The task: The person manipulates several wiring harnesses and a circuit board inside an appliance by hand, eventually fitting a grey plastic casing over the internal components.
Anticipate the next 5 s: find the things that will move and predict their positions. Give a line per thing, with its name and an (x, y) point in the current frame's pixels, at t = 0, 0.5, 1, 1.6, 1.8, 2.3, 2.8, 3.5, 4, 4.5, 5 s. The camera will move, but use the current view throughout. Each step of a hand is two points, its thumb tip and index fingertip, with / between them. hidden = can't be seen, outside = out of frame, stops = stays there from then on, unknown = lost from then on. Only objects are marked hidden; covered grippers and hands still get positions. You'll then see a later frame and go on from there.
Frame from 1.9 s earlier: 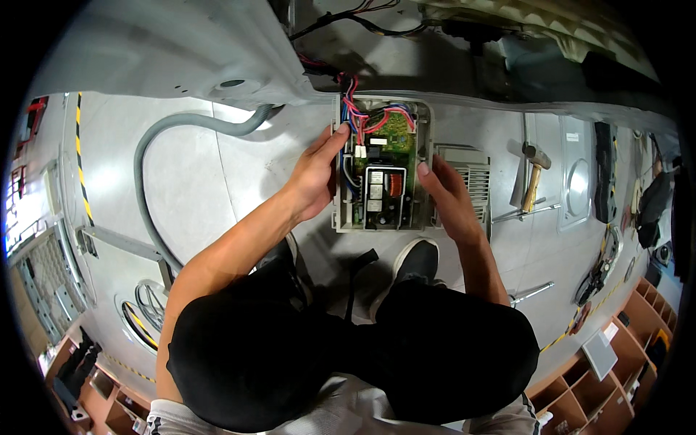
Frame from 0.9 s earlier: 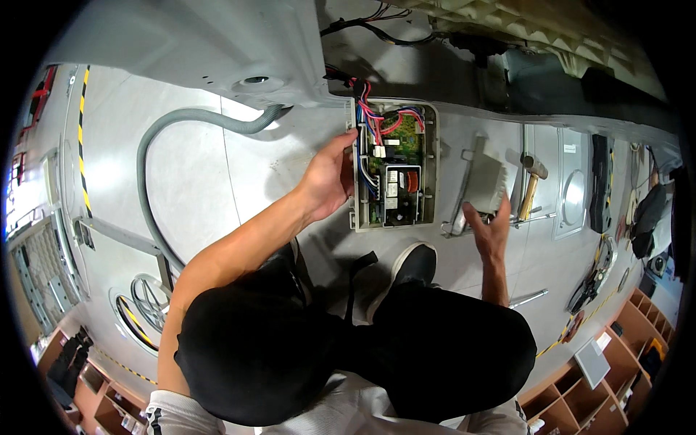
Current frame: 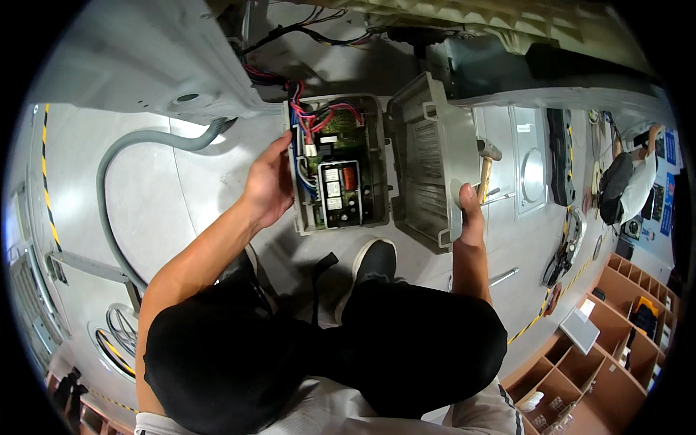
grey plastic housing with circuit board and wires: (339, 165) (331, 164) (330, 165) (336, 166) (333, 166) (301, 169) (329, 166) (325, 160) (337, 160) (338, 163) (312, 171)
grey vented plastic cover: (433, 161) (451, 166) (446, 165) (436, 166) (420, 156) (352, 158) (428, 158) (430, 170) (433, 161) (416, 161) (346, 161)
left hand: (289, 132)/(319, 136) (280, 132)/(309, 129) (281, 133)/(312, 135) (288, 130)/(318, 135) (291, 132)/(320, 136) (297, 135)/(314, 136) (287, 132)/(315, 138) (284, 123)/(309, 124) (293, 121)/(320, 127) (296, 126)/(317, 133) (307, 124)/(331, 136)
right hand: (465, 185)/(443, 162) (492, 194)/(451, 168) (490, 194)/(445, 174) (457, 197)/(433, 171) (460, 180)/(433, 150) (343, 185)/(391, 127) (467, 173)/(428, 156) (466, 185)/(427, 158) (474, 185)/(434, 156) (443, 188)/(425, 151) (345, 192)/(384, 130)

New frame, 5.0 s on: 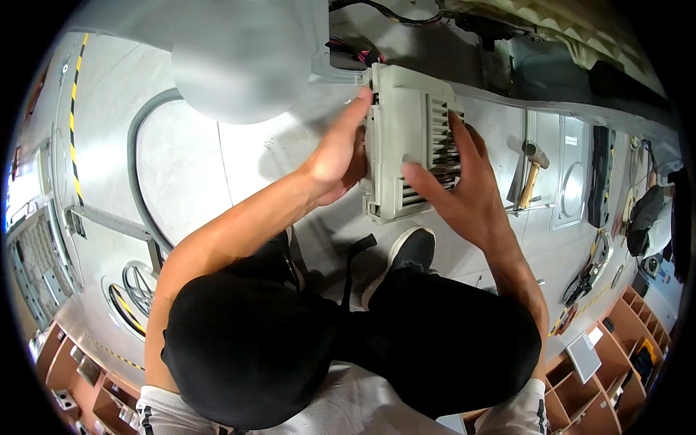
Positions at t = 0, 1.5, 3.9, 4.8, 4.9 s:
grey plastic housing with circuit board and wires: (371, 147) (405, 146) (404, 140) (408, 172) (407, 169)
grey vented plastic cover: (415, 141) (412, 142) (432, 129) (388, 159) (387, 155)
left hand: (375, 96)/(393, 114) (405, 143)/(382, 119) (398, 214)/(393, 200) (336, 136)/(362, 137) (330, 133)/(360, 132)
right hand: (409, 174)/(452, 116) (434, 161)/(432, 145) (460, 150)/(410, 146) (511, 172)/(438, 148) (509, 176)/(433, 153)

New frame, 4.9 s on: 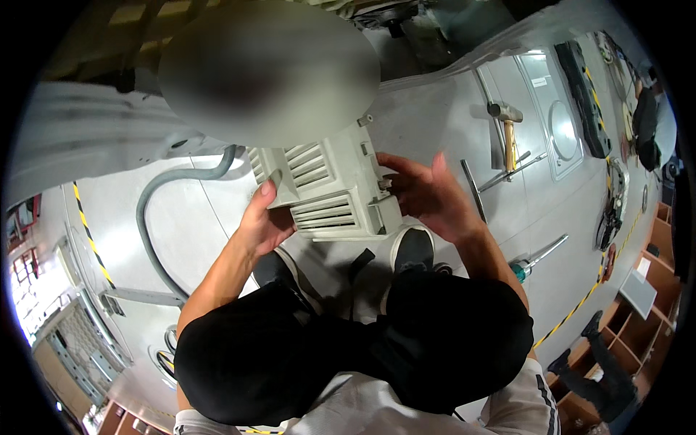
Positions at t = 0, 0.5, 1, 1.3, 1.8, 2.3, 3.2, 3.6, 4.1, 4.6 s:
grey plastic housing with circuit board and wires: (346, 183) (359, 143) (347, 92) (329, 91) (316, 89) (295, 81) (293, 88) (284, 84) (285, 79) (285, 67)
grey vented plastic cover: (324, 177) (347, 139) (354, 77) (331, 71) (302, 72) (281, 68) (283, 77) (283, 74) (286, 70) (286, 60)
left hand: (267, 180)/(308, 165) (308, 157)/(329, 147) (345, 189)/(356, 170) (367, 237)/(372, 217) (360, 242)/(366, 221) (357, 240)/(361, 223) (344, 230)/(347, 217) (321, 229)/(324, 218) (318, 227)/(321, 218) (306, 225)/(307, 217)
right hand: (438, 150)/(371, 158) (391, 208)/(397, 155) (428, 81)/(403, 86) (394, 61)/(372, 75) (331, 47)/(324, 64) (301, 46)/(297, 64) (295, 61)/(308, 74) (298, 61)/(315, 66) (292, 81)/(314, 56) (305, 82)/(315, 60)

